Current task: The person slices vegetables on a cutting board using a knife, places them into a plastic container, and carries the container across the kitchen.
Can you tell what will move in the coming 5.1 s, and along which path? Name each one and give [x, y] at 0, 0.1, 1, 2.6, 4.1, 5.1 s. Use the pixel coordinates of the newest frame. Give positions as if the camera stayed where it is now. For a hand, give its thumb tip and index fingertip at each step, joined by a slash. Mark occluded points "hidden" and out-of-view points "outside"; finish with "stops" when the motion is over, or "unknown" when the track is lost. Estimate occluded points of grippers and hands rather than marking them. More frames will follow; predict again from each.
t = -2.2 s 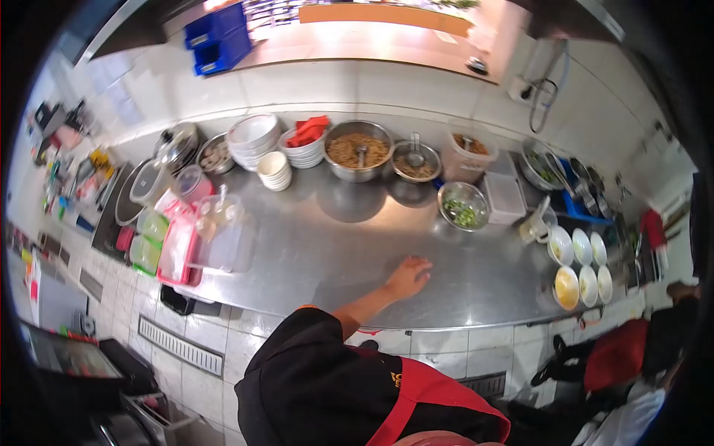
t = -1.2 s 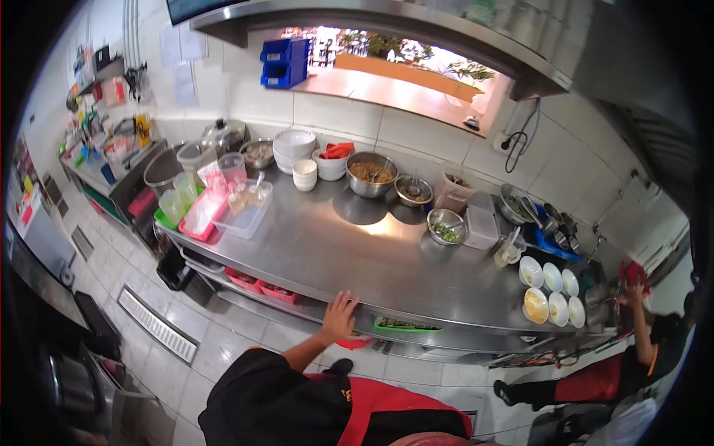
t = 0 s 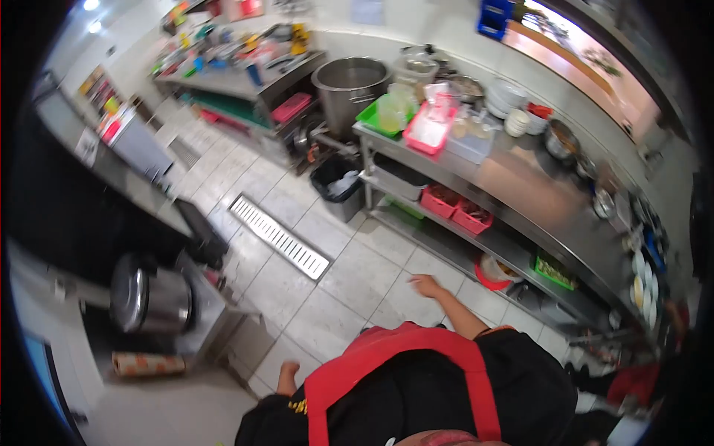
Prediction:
pink plastic container of cucumber slices: hidden hidden hidden [111, 112] [110, 132] [109, 129]
left hand: [298, 358]/[297, 358] [291, 363]/[292, 364] [237, 288]/[243, 291] [158, 161]/[159, 164] [112, 124]/[108, 128] [111, 117]/[108, 118]
right hand: [415, 286]/[410, 284] [385, 289]/[378, 287] [318, 188]/[320, 190] [203, 123]/[205, 125] [165, 96]/[165, 97] [122, 110]/[118, 113]

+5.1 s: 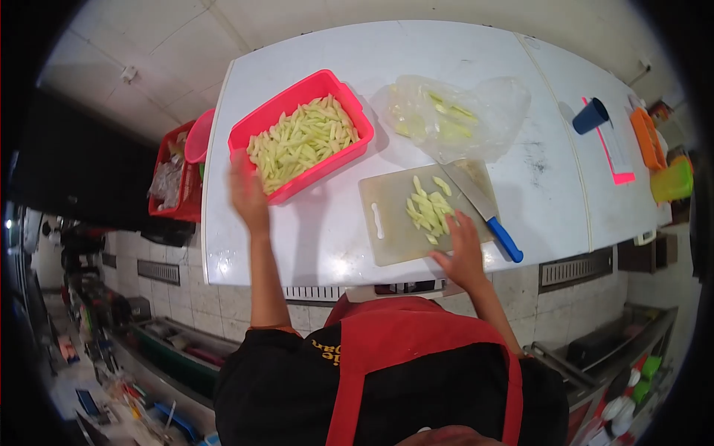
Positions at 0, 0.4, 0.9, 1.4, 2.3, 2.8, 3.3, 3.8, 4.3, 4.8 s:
handful of cucumber slices: [430, 209] [432, 203] [426, 195] [419, 187] [433, 210] [420, 195] [354, 167] [350, 167] [347, 167] [342, 166]
left hand: [264, 173]/[250, 154] [432, 187]/[427, 167] [406, 192]/[394, 175] [385, 218]/[381, 200] [425, 219]/[419, 205] [414, 201]/[412, 191] [354, 175]/[349, 167] [329, 164]/[323, 148] [408, 202]/[410, 194] [329, 151]/[342, 143]
right hand: [437, 251]/[451, 215] [418, 232]/[428, 186] [411, 226]/[405, 195] [411, 189]/[405, 179] [414, 185]/[408, 170] [444, 217]/[443, 208] [405, 205]/[402, 196] [406, 208]/[403, 202] [416, 209]/[418, 199] [355, 185]/[333, 153]

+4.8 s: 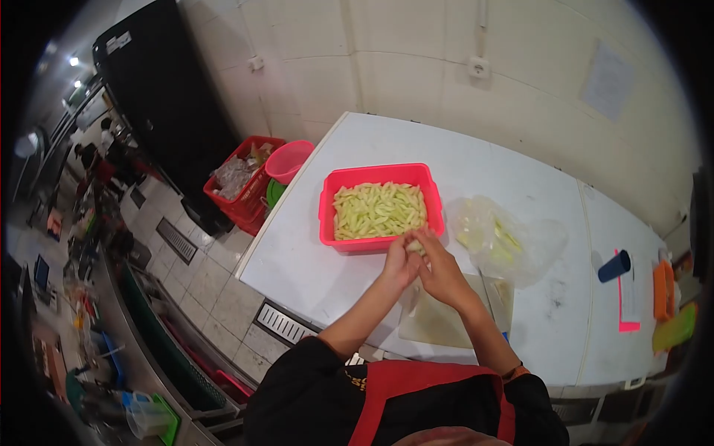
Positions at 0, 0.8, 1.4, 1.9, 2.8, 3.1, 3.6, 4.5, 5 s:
clear plastic bag: [502, 239] [501, 236] [490, 231] [494, 226] [515, 249] [506, 256] [501, 264] [502, 253] hidden
large pale peeled cucumber half: hidden hidden hidden hidden [522, 236] [524, 278] [413, 316] [423, 314] [429, 313]
left hand: [408, 231]/[420, 229] [398, 223]/[395, 214] [399, 224]/[394, 221] [398, 226]/[394, 225] [492, 263]/[490, 224] [486, 270]/[485, 242] [426, 287]/[430, 282] unknown
right hand: [422, 263]/[418, 233] [506, 250]/[505, 237] [502, 238]/[504, 221] [511, 226]/[511, 213] [544, 249]/[542, 227] [550, 306]/[552, 267] [443, 326]/[441, 304] [504, 261]/[500, 255] unknown

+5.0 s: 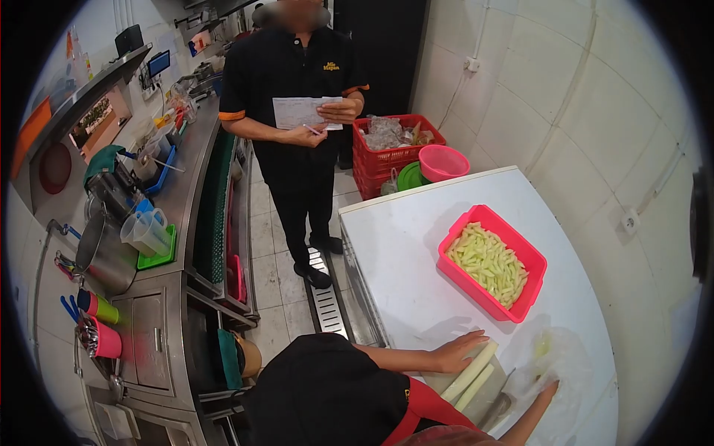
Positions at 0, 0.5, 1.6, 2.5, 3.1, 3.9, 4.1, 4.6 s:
blue-handled knife: [498, 406] [498, 406] [498, 406] [498, 406] [498, 406] [498, 406] [498, 406] [515, 417]
clear plastic bag: hidden hidden [540, 385] [496, 355] [428, 271] [442, 278] stops
long thin peeled cucumber strip: hidden hidden hidden [515, 364] [550, 391] [489, 383] stops
green peeled cucumber half: hidden hidden hidden [515, 377] [529, 410] [491, 393] [488, 407] [488, 404]
left hand: [467, 360]/[486, 339] [467, 361]/[485, 350] [501, 373]/[514, 361] [474, 294]/[481, 287] [371, 215]/[369, 211] [440, 273]/[444, 246] [473, 364]/[488, 361] [478, 388]/[494, 376]

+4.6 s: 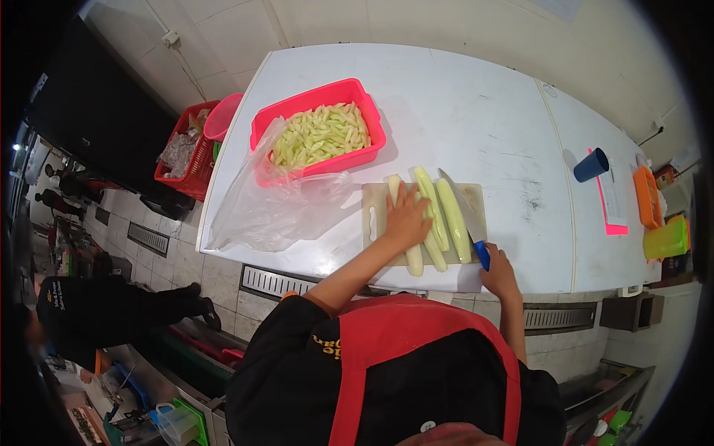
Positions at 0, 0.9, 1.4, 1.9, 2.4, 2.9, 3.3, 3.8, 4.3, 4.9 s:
blue-handled knife: [469, 221] [418, 232] [412, 230] [410, 223] [408, 230] [414, 227] [418, 231] [416, 231] [411, 233] [411, 235]
large pale peeled cucumber half: [406, 226] [394, 247] [394, 249] [392, 249] [392, 250] [393, 250] [393, 250] [392, 250] [392, 253] [391, 256]
left hand: [427, 220]/[425, 198] [391, 219]/[389, 198] [392, 219]/[392, 198] [393, 220]/[393, 201] [393, 219]/[393, 204] [391, 219]/[397, 197] [391, 220]/[398, 196] [394, 220]/[394, 200] [395, 220]/[395, 205] [396, 226]/[394, 211]
right hand: [487, 267]/[487, 246] [435, 282]/[432, 250] [427, 285]/[426, 255] [428, 275]/[427, 247] [436, 284]/[432, 254] stops

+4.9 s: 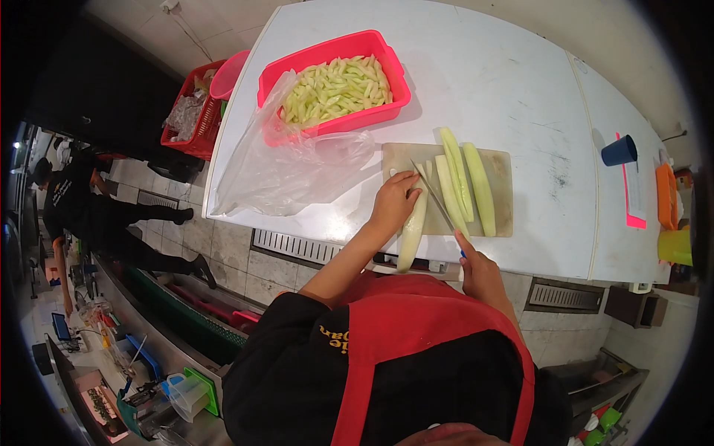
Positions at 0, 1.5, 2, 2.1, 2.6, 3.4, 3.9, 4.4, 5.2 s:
left hand: [418, 191]/[417, 175] [416, 208]/[416, 187] [418, 217]/[417, 194] [418, 217]/[417, 193] [417, 216]/[415, 189] [417, 219]/[416, 192] [416, 209]/[414, 186] stops

